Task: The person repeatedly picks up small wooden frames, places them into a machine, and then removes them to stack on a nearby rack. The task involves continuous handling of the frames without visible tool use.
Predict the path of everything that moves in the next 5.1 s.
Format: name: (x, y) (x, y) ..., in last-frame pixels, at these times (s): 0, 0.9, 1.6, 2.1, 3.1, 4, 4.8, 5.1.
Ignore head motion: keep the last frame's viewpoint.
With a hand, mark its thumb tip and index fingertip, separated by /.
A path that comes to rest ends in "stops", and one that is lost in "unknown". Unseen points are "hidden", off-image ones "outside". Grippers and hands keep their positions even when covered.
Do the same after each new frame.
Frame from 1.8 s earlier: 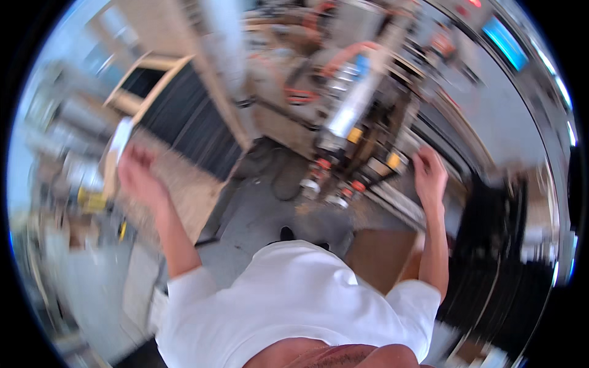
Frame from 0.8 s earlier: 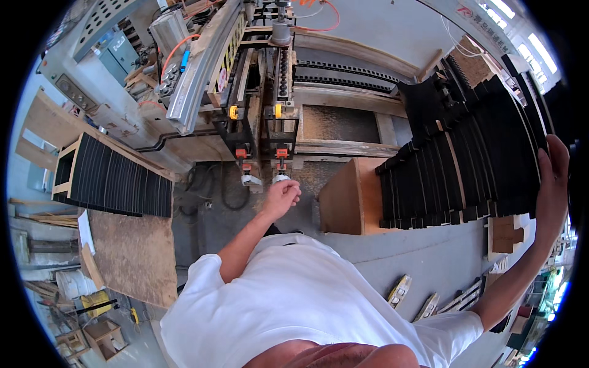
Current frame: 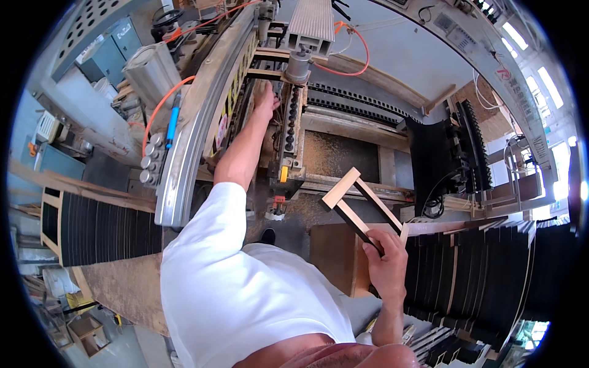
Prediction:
small wooden frame with black edges: (271, 64) (268, 103) (263, 168) (237, 224) (242, 213) (136, 286) (54, 215) (48, 228)
small wooden frame with black edges: (366, 210) (283, 101) (267, 86) (269, 64) (277, 56) (271, 61) (265, 64) (265, 64)
left hand: (267, 82)/(271, 90) (261, 124)/(263, 120) (241, 185)/(245, 177) (225, 245)/(228, 237) (229, 235)/(233, 230) (136, 309)/(134, 300) (43, 246)/(52, 242) (84, 291)/(84, 276)
right hand: (368, 246)/(372, 235) (292, 123)/(288, 116) (272, 104)/(269, 97) (271, 82)/(267, 78) (270, 71)/(267, 70) (276, 71)/(269, 64) (277, 164)/(278, 161) (311, 190)/(313, 183)

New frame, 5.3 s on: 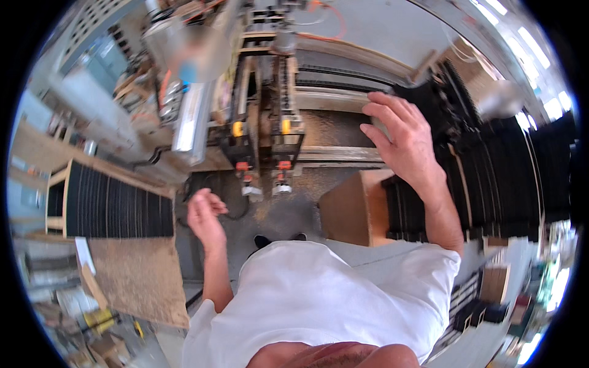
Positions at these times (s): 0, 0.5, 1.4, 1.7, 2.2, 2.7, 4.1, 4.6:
small wooden frame with black edges: (262, 43) (262, 43) (262, 43) (262, 43) (266, 68) (259, 78) (228, 191) (236, 180)
small wooden frame with black edges: hidden (540, 181) (428, 104) (378, 92) (292, 63) (272, 70) (259, 40) (259, 42)
left hand: (198, 197)/(208, 191) (320, 188)/(322, 187) (262, 60)/(267, 67) (254, 50)/(258, 57) (264, 88)/(268, 89) (260, 101)/(261, 99) (229, 222)/(228, 219) (234, 211)/(234, 210)
right hand: (373, 126)/(374, 112) (532, 195)/(541, 183) (437, 176)/(438, 156) (391, 149)/(390, 132) (304, 89)/(300, 82) (276, 91)/(268, 85) (261, 52)/(258, 53) (256, 54)/(251, 52)

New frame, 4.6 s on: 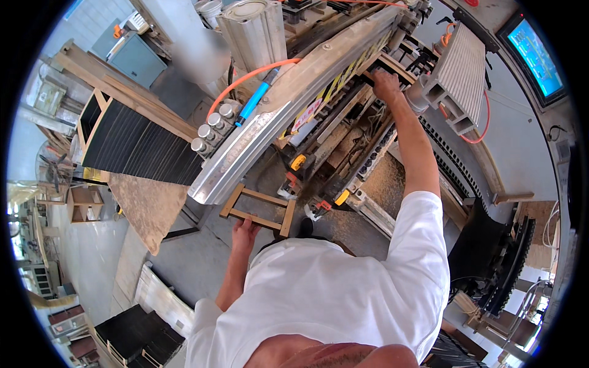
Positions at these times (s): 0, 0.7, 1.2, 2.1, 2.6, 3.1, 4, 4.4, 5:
small wooden frame with black edges: (260, 210) (254, 216) (203, 205) (120, 94) (99, 92) (96, 98) (87, 115) stops
small wooden frame with black edges: (388, 74) (392, 72) (390, 75) (394, 79) (394, 79) (394, 79) (394, 79) (387, 79) (354, 121)
small wooden frame with black edges: hidden hidden hidden hidden hidden hidden outside (412, 238) (373, 130)
left hand: (248, 217)/(251, 214) (247, 220)/(249, 217) (185, 228)/(187, 219) (78, 131)/(85, 127) (101, 110)/(97, 98) unknown
right hand: (378, 83)/(375, 76) (382, 83)/(379, 74) (384, 81)/(381, 71) (343, 154)/(350, 144) (452, 332)/(487, 310) outside outside (382, 274)/(391, 258) (363, 151)/(363, 137)

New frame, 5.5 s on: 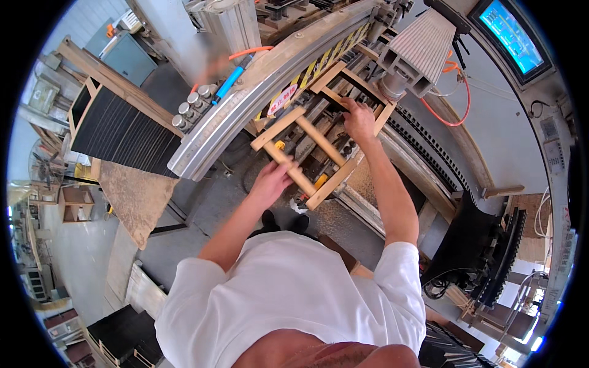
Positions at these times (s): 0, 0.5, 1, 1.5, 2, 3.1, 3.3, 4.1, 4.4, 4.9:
small wooden frame with black edges: (306, 156) (249, 195) (238, 200) (252, 192) (246, 197) (68, 130) (85, 99) (81, 106) (85, 100) (79, 104)
small wooden frame with black edges: (354, 97) (364, 75) (371, 68) (369, 67) (373, 70) (358, 63) (367, 72) stops
left hand: (284, 164)/(290, 158) (234, 208)/(240, 203) (224, 207)/(230, 204) (238, 198)/(243, 196) (238, 203)/(240, 200) (51, 162)/(55, 153) (65, 123)/(70, 121) (79, 134)/(74, 128) (80, 130)/(76, 125) (160, 190)/(165, 180)
right hand: (346, 114)/(343, 101) (355, 91)/(352, 83) (366, 76)/(360, 72) (362, 76)/(358, 71) (365, 77)/(360, 64) (342, 64)/(347, 53) (317, 102)/(321, 91) (308, 209)/(313, 203) (306, 238)/(309, 232) outside

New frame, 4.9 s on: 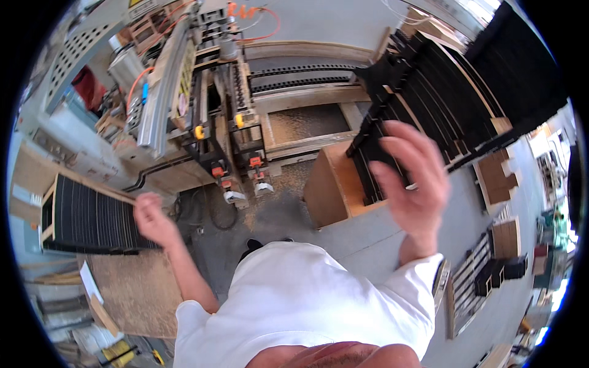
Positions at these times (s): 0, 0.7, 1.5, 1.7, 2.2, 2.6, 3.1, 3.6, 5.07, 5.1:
small wooden frame with black edges: (216, 57) (216, 57) (224, 73) (217, 85) (223, 110) (214, 159) (203, 204) (213, 199) (56, 231) (51, 229)
small wooden frame with black edges: hidden (482, 86) (268, 74) (235, 76) (223, 79) (217, 71) (215, 56) (213, 57) (205, 58) (203, 56)
left hand: (145, 200)/(144, 193) (219, 79)/(224, 82) (220, 82)/(221, 86) (224, 102)/(225, 98) (214, 121)/(217, 119) (208, 183)/(211, 179) (199, 221)/(202, 219) (209, 213)/(211, 212) (53, 268)/(52, 260) (48, 263)/(48, 256)
right hand: (376, 160)/(387, 139) (484, 94)/(485, 92) (273, 88)/(269, 82) (248, 88)/(244, 83) (231, 91)/(229, 85) (222, 81)/(219, 78) (218, 68)/(216, 66) (216, 64)/(215, 65) (200, 56)/(201, 51) (200, 56)/(201, 51)

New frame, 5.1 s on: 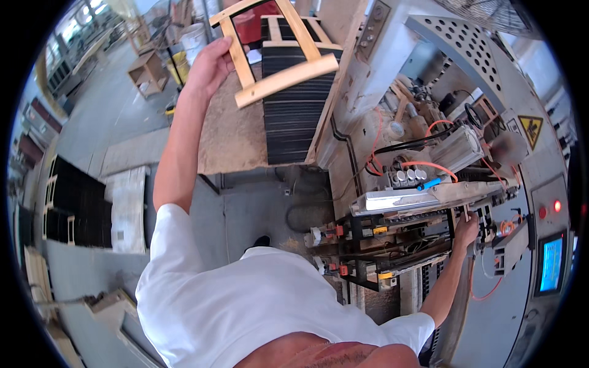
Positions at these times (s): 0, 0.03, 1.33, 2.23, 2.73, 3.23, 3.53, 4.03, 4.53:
small wooden frame with black edges: (273, 46) (276, 37) (299, 36) stops
small wooden frame with black edges: (460, 221) (462, 219) (463, 233) (463, 233) (456, 226) (436, 237) (429, 235) (380, 259) (326, 239)
small wooden frame with black edges: hidden hidden hidden hidden outside (442, 271) (431, 246) (441, 235) (452, 231)
left hand: (228, 39)/(240, 37) (235, 31)/(246, 30) (281, 109)/(270, 88) (437, 238)/(434, 240) (451, 220)/(444, 221) (422, 240)/(422, 240) (410, 240)/(413, 240) (357, 239)/(362, 239) (303, 223)/(308, 224)
right hand: (463, 215)/(468, 214) (463, 216)/(468, 216) (345, 345)/(353, 348) unknown

